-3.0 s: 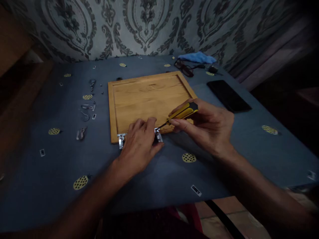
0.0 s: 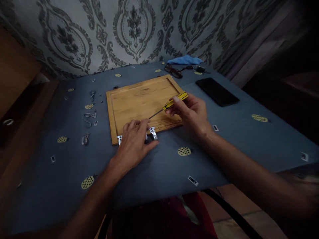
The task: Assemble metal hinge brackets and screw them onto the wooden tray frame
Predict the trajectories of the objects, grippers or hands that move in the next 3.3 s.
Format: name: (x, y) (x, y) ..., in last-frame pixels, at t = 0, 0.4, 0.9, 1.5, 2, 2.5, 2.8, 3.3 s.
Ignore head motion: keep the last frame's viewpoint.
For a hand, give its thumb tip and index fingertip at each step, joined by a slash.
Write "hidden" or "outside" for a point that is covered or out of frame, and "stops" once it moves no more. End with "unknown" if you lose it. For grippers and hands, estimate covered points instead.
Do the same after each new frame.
yellow and black screwdriver: (169, 104) (177, 109) (171, 112) (162, 112) (163, 113) (175, 106) (173, 110) (169, 112)
right hand: (171, 98)/(171, 101) (177, 102)/(176, 107) (166, 110)/(171, 113) (155, 116)/(155, 112) (150, 117)/(166, 117) (165, 105)/(179, 110) (159, 111)/(177, 113) (155, 113)/(172, 114)

